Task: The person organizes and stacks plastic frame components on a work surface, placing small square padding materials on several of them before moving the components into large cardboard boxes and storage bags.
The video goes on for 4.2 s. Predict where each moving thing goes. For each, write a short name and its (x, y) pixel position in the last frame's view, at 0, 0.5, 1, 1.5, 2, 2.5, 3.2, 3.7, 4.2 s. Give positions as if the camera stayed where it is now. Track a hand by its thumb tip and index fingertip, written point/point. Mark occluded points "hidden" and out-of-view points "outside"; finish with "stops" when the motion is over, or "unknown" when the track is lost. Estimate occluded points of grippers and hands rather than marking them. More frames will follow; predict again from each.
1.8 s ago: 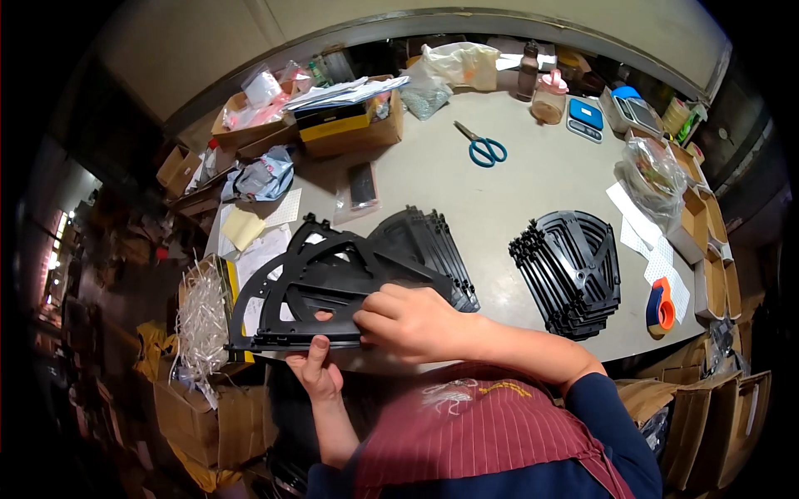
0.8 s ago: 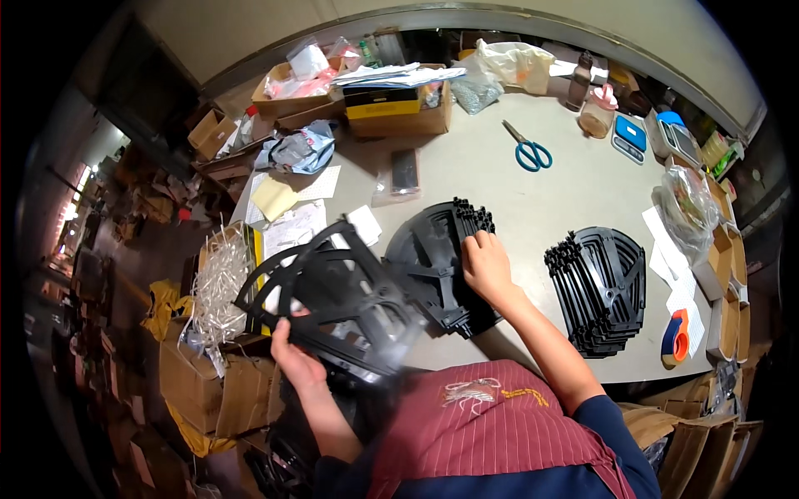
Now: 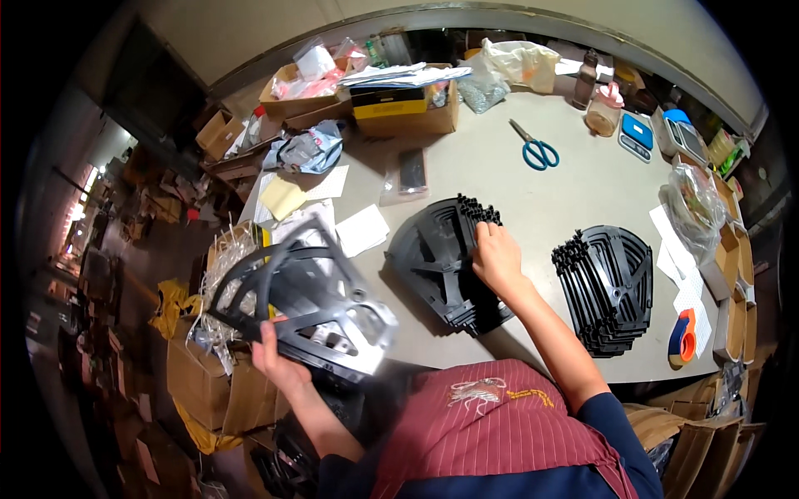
stack of black plastic frames: (604, 288) (604, 288) (604, 288) (604, 288) (604, 288) (604, 288) (604, 288) (605, 277) (619, 204)
bunch of black plastic frames: (303, 303) (337, 298) (326, 314) (431, 265) (415, 255) (403, 260) hidden hidden hidden
left hand: (262, 325)/(274, 319) (296, 306)/(303, 294) (263, 318)/(283, 313) (378, 262)/(398, 257) (369, 259)/(387, 253) (358, 252)/(382, 254) (454, 228)/(453, 235) (499, 329)/(512, 292) (482, 323)/(494, 281)
right hand: (471, 247)/(479, 242) (427, 273)/(427, 285) (569, 245)/(576, 196) (595, 279)/(595, 269) (646, 259)/(638, 255) (646, 275)/(663, 257) (546, 291)/(559, 258) (585, 359)/(592, 308) (592, 264)/(600, 221)

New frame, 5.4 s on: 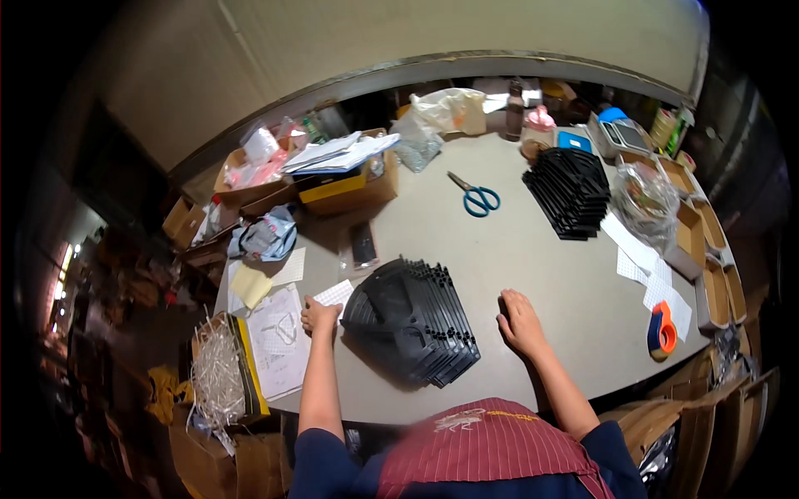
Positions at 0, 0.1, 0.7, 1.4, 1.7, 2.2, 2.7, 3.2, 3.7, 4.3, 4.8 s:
white sticker sheet: (333, 297) (328, 298) (386, 312) (432, 356) (428, 392) (405, 408) (400, 404) (386, 393) (361, 346) (409, 375) (367, 390)
black fan-shaped plastic frame: hidden hidden hidden hidden hidden hidden hidden hidden (394, 327) (442, 332) (562, 318)
left hand: (340, 307)/(307, 300) (326, 309)/(297, 302) (382, 364)/(341, 296) (430, 375)/(408, 321) (426, 398)/(415, 347) (392, 387)/(392, 386) (394, 375)/(392, 371) (379, 367)/(378, 364) (344, 325)/(350, 320) (396, 349)/(403, 342) (345, 371)/(356, 355)
right hand: (503, 317)/(507, 294) (500, 316)/(504, 292) (462, 321)/(479, 267) (458, 380)/(452, 334) (443, 407)/(434, 381) (422, 388)/(425, 380) (422, 370)/(412, 363) (407, 362)/(397, 356) (385, 294)/(394, 288) (435, 330)/(452, 318) (555, 308)/(568, 300)

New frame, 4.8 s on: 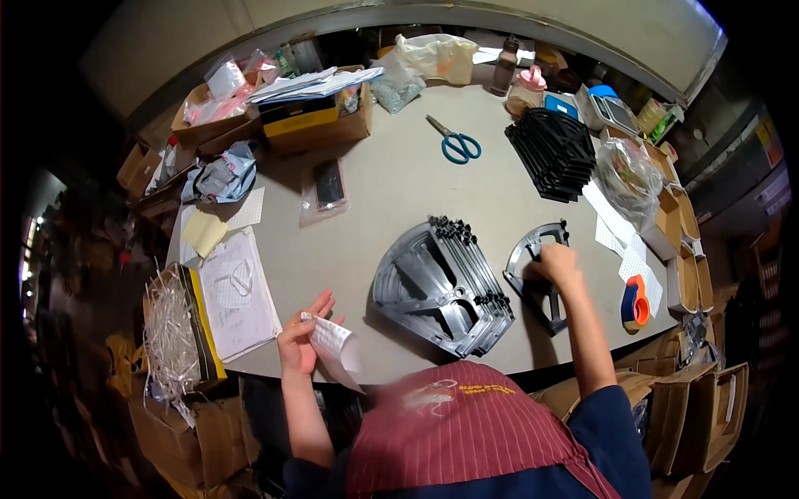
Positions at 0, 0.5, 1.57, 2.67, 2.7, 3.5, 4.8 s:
white sticker sheet: (336, 349) (353, 341) (364, 327) (407, 343) (407, 343) (383, 346) (357, 328)
black fan-shaped plastic frame: hidden hidden (529, 271) (549, 279) (549, 279) (549, 279) hidden
left hand: (309, 327)/(321, 308) (322, 316)/(330, 303) (330, 304)/(338, 297) (382, 318)/(388, 310) (381, 319)/(387, 311) (354, 318)/(359, 312) (317, 305)/(324, 298)
right hand: (533, 266)/(547, 260) (415, 268)/(414, 261) (526, 276)/(541, 273) (431, 315)/(428, 305) (430, 313)/(426, 304) (424, 280)/(425, 276) (428, 277)/(424, 273)

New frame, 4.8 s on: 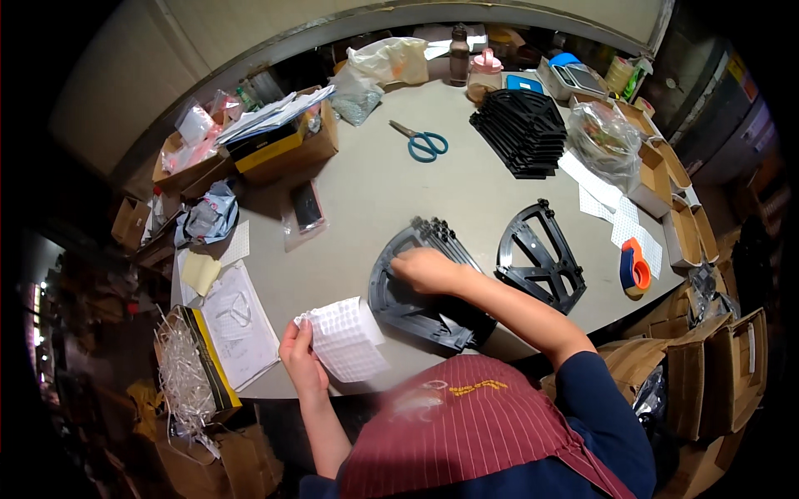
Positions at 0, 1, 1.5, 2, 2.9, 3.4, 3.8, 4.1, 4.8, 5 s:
white sticker sheet: (346, 338) (373, 329) (417, 343) (386, 348) (343, 345) (355, 330) (331, 352) (331, 336) (422, 341) (417, 353)
left hand: (305, 323)/(311, 315) (333, 309)/(346, 305) (393, 320)/(401, 310) (350, 326)/(362, 320) (304, 334)/(314, 327) (313, 318)/(323, 312) (294, 342)/(302, 336) (292, 324)/(302, 318) (402, 315)/(410, 307) (401, 320)/(407, 308)
right hand: (410, 278)/(406, 275) (524, 257)/(534, 245) (418, 316)/(418, 308) (424, 276)/(422, 273) (527, 258)/(545, 251) (413, 273)/(411, 270) (416, 291)/(427, 273) (463, 264)/(480, 260) (426, 313)/(417, 298) (417, 320)/(410, 310)

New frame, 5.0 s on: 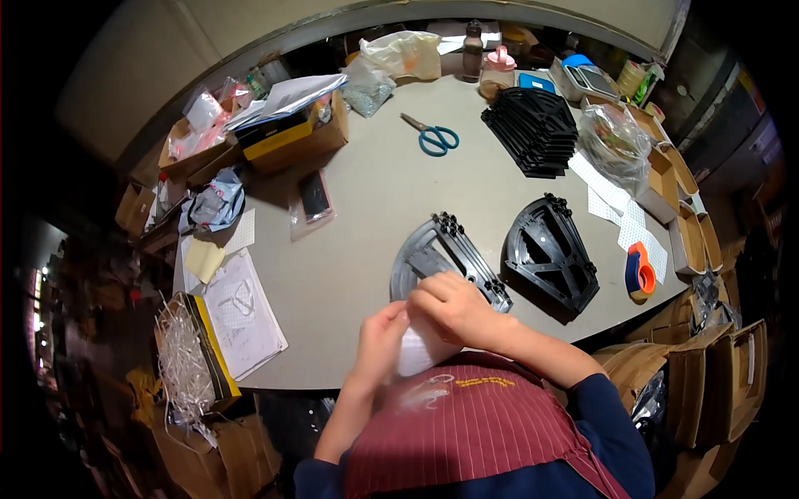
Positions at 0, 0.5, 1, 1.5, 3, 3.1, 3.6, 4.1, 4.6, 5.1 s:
white sticker sheet: (422, 347) (380, 341) (381, 323) (345, 326) (404, 308) (456, 311) (440, 342) (406, 324) (372, 322) (375, 315)
black fan-shaped plastic frame: hidden hidden hidden hidden (451, 268) (451, 268) (451, 268) (451, 268) (451, 268) (469, 257)
left hand: (407, 313)/(414, 301) (355, 324)/(363, 318) (335, 316)/(343, 309) (299, 325)/(305, 318) (323, 316)/(332, 305) (348, 312)/(357, 302) (395, 326)/(397, 319) (379, 314)/(380, 307) (357, 318)/(356, 312) (345, 318)/(343, 310)
right hand: (424, 314)/(417, 303) (434, 267)/(432, 263) (433, 291)/(448, 279) (543, 249)/(561, 242) (505, 265)/(513, 247) (460, 310)/(460, 277) (439, 313)/(441, 303) (440, 301)/(434, 294) (436, 252)/(445, 248) (474, 268)/(492, 261)

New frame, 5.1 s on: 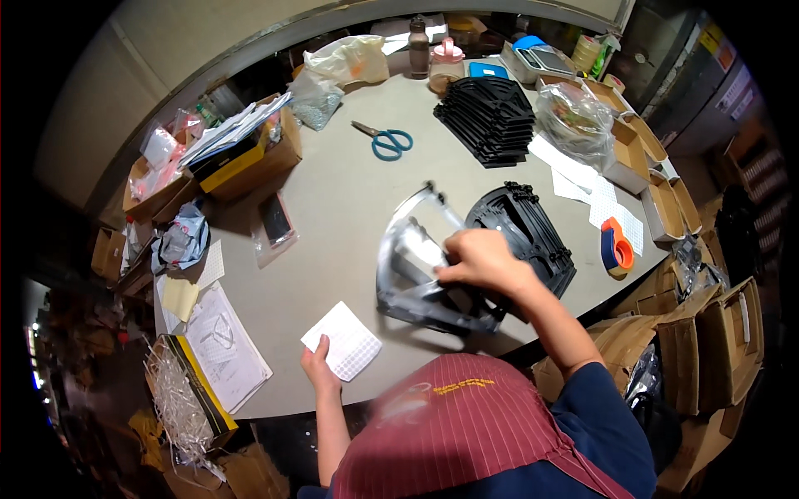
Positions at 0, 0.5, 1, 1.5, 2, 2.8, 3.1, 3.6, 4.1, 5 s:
white sticker sheet: (342, 341) (349, 337) (346, 342) (327, 334) (344, 328) (386, 231) stops
stack of black plastic frames: (524, 240) (524, 240) (524, 240) (524, 240) (524, 240) (522, 247) (530, 245) (542, 237) (504, 253) (449, 277)
black fan-shaped plastic frame: hidden (425, 280) (425, 280) (430, 274) (507, 244) hidden hidden hidden hidden hidden
left hand: (324, 337)/(321, 329) (327, 331)/(324, 323) (330, 335)/(324, 326) (306, 335)/(308, 325) (317, 328)/(314, 319) (474, 296)/(466, 289) (495, 280)/(489, 287) (510, 273)/(503, 282) (465, 277)/(470, 266) (374, 361)/(376, 320)
right hand: (443, 272)/(460, 262) (463, 265)/(456, 259) (415, 262)/(419, 255) (440, 283)/(433, 259) (540, 239)/(543, 224) (553, 250)/(554, 247) (552, 258)/(553, 251) (561, 239)/(561, 236) (533, 226)/(528, 223) (503, 236)/(471, 212)

